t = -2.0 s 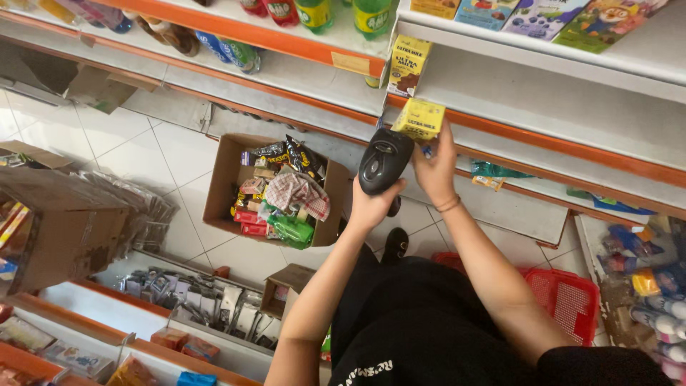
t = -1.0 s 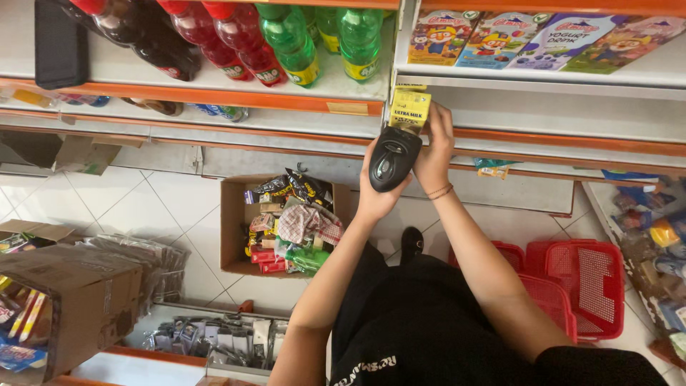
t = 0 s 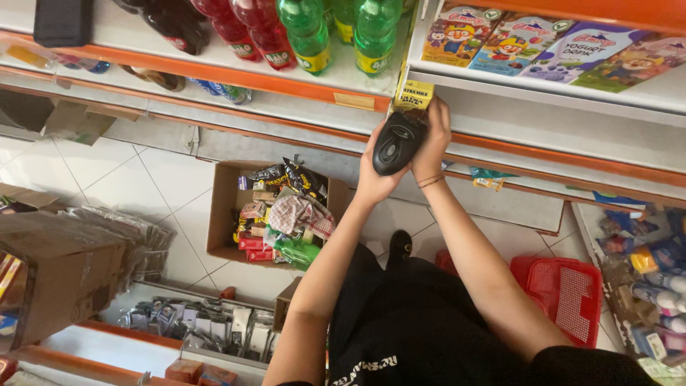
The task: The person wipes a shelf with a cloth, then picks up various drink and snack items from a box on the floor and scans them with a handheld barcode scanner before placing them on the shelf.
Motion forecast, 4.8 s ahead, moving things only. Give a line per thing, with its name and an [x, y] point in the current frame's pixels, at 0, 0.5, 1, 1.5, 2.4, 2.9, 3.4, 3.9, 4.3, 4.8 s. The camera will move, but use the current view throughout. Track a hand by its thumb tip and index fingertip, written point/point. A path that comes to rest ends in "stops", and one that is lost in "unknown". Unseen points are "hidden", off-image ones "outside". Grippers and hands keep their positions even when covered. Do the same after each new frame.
black handheld barcode scanner: [399, 143] [353, 214] [288, 255] [248, 219] [238, 198] [240, 209] [281, 246] [324, 272] [375, 265] [426, 180]
yellow Ultra Milk carton: hidden hidden hidden [267, 204] [282, 200] [273, 191] [278, 191] [338, 209] [389, 220] [465, 144]
red and white checkered cloth: [299, 214] [299, 214] [299, 214] [308, 198] [230, 193] [235, 206] stops
left hand: [411, 162]/[389, 118] [369, 227]/[360, 218] [300, 260]/[293, 258] [261, 221]/[256, 220] [246, 205]/[228, 195] [249, 215]/[240, 210] [289, 253]/[285, 248] [336, 281]/[326, 268] [390, 284]/[377, 257] [442, 201]/[432, 182]
right hand: [420, 114]/[428, 90] [398, 164]/[416, 138] [324, 206]/[317, 190] [307, 193]/[295, 189] [286, 209]/[290, 191] [278, 202]/[279, 180] [288, 176]/[280, 173] [355, 190]/[336, 188] [399, 249]/[391, 208] [451, 170]/[481, 134]

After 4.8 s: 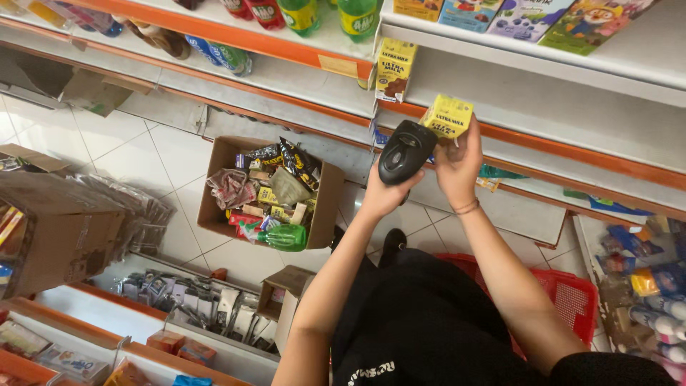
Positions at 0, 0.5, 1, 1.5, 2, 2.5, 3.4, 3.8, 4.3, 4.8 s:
black handheld barcode scanner: [406, 152] [398, 125] [395, 113] [383, 149] [296, 239] [263, 202] [255, 193] [230, 197] [262, 215] [338, 235]
yellow Ultra Milk carton: [447, 118] [449, 88] [443, 81] [442, 88] stops
yellow Ultra Milk carton: [267, 195] [267, 195] [267, 195] [267, 195] [267, 195] [267, 195] [263, 174] [255, 167] [301, 161] [374, 172]
left hand: [421, 174]/[413, 156] [419, 143]/[408, 125] [416, 129]/[387, 94] [398, 164]/[379, 141] [309, 244]/[304, 243] [275, 205]/[271, 204] [266, 195]/[264, 193] [249, 203]/[243, 187] [274, 229]/[263, 212] [344, 251]/[337, 244]
right hand: [434, 147]/[464, 110] [438, 113]/[464, 82] [436, 100]/[458, 70] [432, 105]/[465, 74] [362, 184]/[360, 166] [288, 188]/[280, 177] [262, 177]/[263, 166] [253, 157]/[249, 156] [288, 170]/[294, 151] [357, 176]/[378, 152]

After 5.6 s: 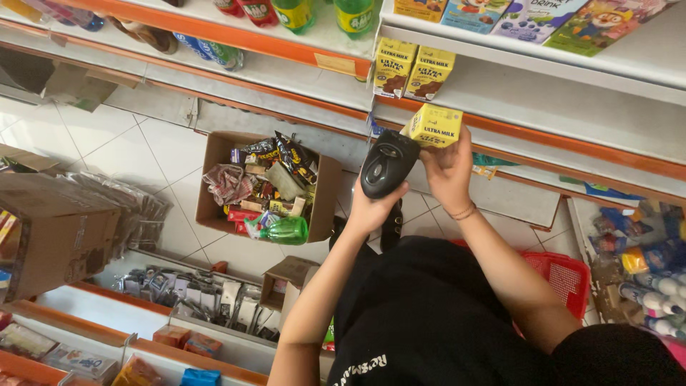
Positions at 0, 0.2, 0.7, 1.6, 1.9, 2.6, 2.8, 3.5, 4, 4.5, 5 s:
black handheld barcode scanner: [388, 164] [400, 140] [409, 123] [391, 108] [392, 102] [294, 242] [274, 226] [254, 181] [260, 183] [252, 185] [275, 211]
yellow Ultra Milk carton: [434, 127] [438, 101] [437, 79] [437, 63] [434, 54] [440, 78] stops
yellow Ultra Milk carton: [280, 207] [280, 207] [280, 207] [280, 207] [280, 207] [280, 207] [280, 207] [290, 184] [278, 161] [243, 140] [281, 143]
left hand: [406, 186]/[394, 164] [418, 161]/[410, 146] [426, 144]/[418, 128] [413, 122]/[391, 99] [412, 120]/[393, 99] [309, 245]/[302, 244] [287, 227]/[282, 227] [262, 184]/[258, 187] [269, 185]/[266, 185] [266, 192]/[257, 181] [280, 226]/[273, 218]
right hand: [420, 152]/[446, 117] [432, 125]/[459, 91] [433, 104]/[455, 71] [430, 83]/[454, 52] [424, 83]/[452, 52] [345, 185]/[340, 167] [310, 183]/[302, 169] [296, 190]/[287, 176] [284, 163]/[285, 152] [258, 145]/[252, 138] [290, 147]/[292, 131]

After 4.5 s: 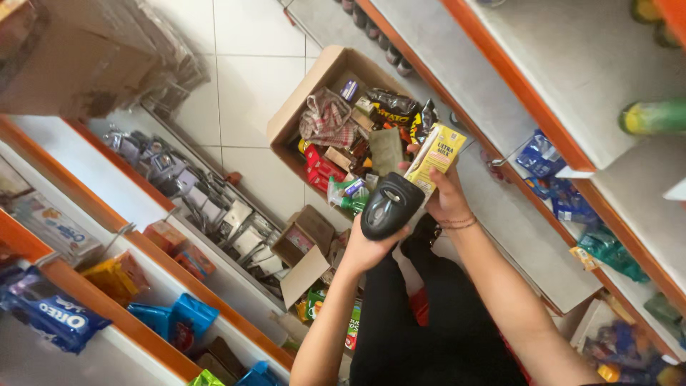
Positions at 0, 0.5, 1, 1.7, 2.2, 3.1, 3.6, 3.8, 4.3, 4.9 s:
black handheld barcode scanner: [391, 206] [456, 310] [526, 342] outside outside outside [598, 319] [493, 299] [346, 217] [336, 177]
yellow Ultra Milk carton: [435, 158] [545, 242] [635, 329] outside outside outside outside outside hidden hidden
green spray bottle: [353, 196] [353, 196] [353, 196] [353, 196] [353, 196] [353, 196] [353, 196] [353, 196] [353, 196] [385, 198]
left hand: [408, 229]/[400, 204] [451, 335]/[446, 317] [534, 378]/[537, 337] outside outside outside [596, 347]/[596, 319] [501, 323]/[492, 305] [360, 228]/[351, 222] [350, 186]/[347, 187]
right hand: [437, 165]/[422, 141] [520, 229]/[527, 199] [603, 330]/[609, 277] outside outside outside outside [607, 309]/[632, 298] [435, 193]/[432, 181] [384, 211]/[381, 181]

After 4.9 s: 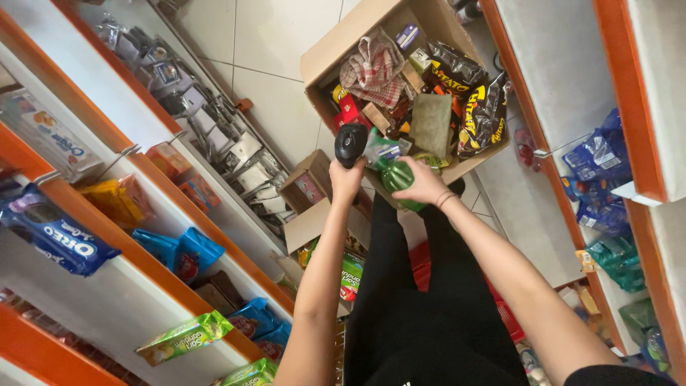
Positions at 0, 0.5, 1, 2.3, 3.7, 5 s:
black handheld barcode scanner: [350, 144] [353, 137] [364, 153] [385, 267] [410, 319] outside
green spray bottle: [397, 176] [402, 75] [427, 160] stops
purple blueberry yogurt drink carton: [388, 153] [388, 153] [394, 147] [449, 267] [529, 350] hidden
left hand: [364, 159]/[360, 158] [365, 152]/[361, 149] [375, 166]/[370, 161] [396, 299]/[393, 284] [429, 361]/[421, 315] outside
right hand: [395, 194]/[399, 159] [430, 92]/[441, 80] [384, 175]/[399, 147] [445, 197]/[430, 166] [514, 224]/[479, 188] outside

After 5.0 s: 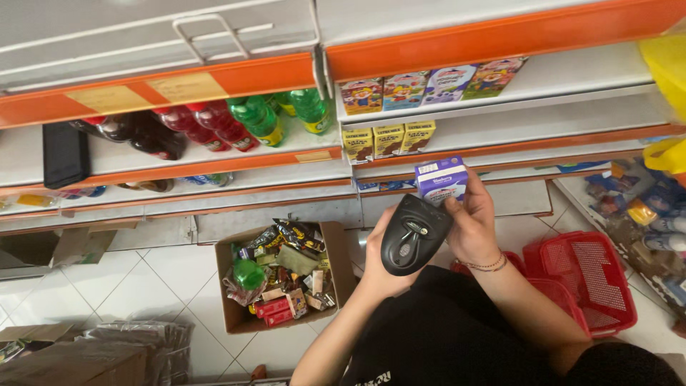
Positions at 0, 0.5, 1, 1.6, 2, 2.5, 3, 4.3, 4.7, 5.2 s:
black handheld barcode scanner: [414, 234] [455, 179] [440, 152] [434, 146] [440, 143] [459, 166] [508, 145] [484, 137] [469, 164] [333, 275]
purple blueberry yogurt drink carton: [442, 181] [473, 118] [460, 97] [452, 91] [453, 87] [485, 119] [544, 72] [535, 77] [542, 65] hidden
left hand: [432, 248]/[424, 220] [482, 194]/[452, 144] [466, 165]/[427, 117] [459, 158]/[428, 114] [464, 151]/[453, 126] [475, 174]/[472, 150] [513, 165]/[515, 121] [491, 151]/[490, 119] [471, 185]/[467, 148] [348, 285]/[339, 279]
right hand: [446, 198]/[450, 165] [477, 139]/[489, 102] [450, 127]/[471, 88] [450, 119]/[474, 86] [451, 115]/[475, 81] [468, 135]/[496, 101] [527, 90]/[549, 68] [531, 86]/[562, 62] [526, 103]/[566, 74] [366, 220]/[360, 206]

